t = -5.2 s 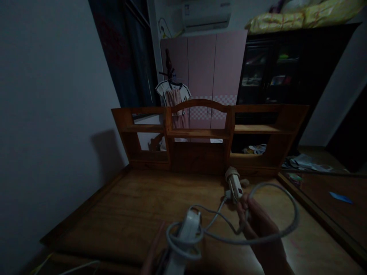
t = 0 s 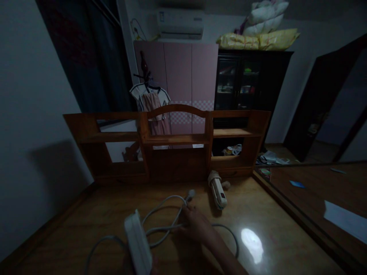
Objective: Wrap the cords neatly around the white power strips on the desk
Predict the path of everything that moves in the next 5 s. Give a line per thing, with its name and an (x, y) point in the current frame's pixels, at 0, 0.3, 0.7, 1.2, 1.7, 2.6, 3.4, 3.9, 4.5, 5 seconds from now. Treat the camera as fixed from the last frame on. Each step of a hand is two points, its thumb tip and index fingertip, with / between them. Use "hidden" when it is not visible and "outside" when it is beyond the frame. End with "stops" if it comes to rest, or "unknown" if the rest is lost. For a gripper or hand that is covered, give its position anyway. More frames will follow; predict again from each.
white power strip with blue sockets and cord: (138, 244) (149, 242) (191, 235) (190, 233) stops
right hand: (178, 230)/(179, 205) (183, 227)/(176, 215) (195, 251)/(196, 233) (199, 238)/(195, 229) (194, 251)/(194, 237) (193, 244)/(187, 242) (193, 243)/(188, 245) stops

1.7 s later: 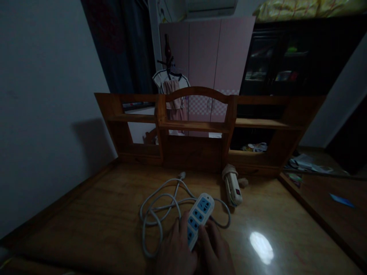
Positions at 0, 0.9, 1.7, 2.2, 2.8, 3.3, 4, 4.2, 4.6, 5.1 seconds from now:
right hand: (199, 241)/(200, 226) (198, 234)/(193, 230) (198, 232)/(192, 233) (197, 233)/(192, 234) (197, 234)/(192, 230) (197, 232)/(192, 233) (194, 238)/(201, 217) unknown

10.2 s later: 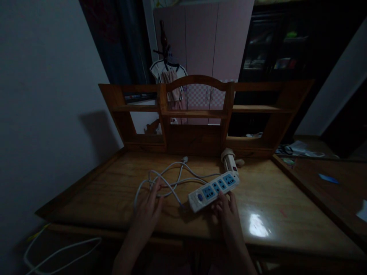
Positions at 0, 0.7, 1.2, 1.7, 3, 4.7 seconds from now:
white power strip with blue sockets and cord: (214, 191) (210, 197) (216, 194) (232, 209) (148, 225) (178, 245)
left hand: (160, 197)/(159, 181) (148, 192)/(150, 191) (160, 208)/(164, 220) (168, 191)/(173, 184) (128, 245)/(159, 232) (154, 269)/outside
right hand: (221, 193)/(221, 191) (220, 193)/(221, 192) (226, 192)/(225, 193) (241, 201)/(237, 197) (173, 205)/(168, 190) (172, 154)/(181, 164)

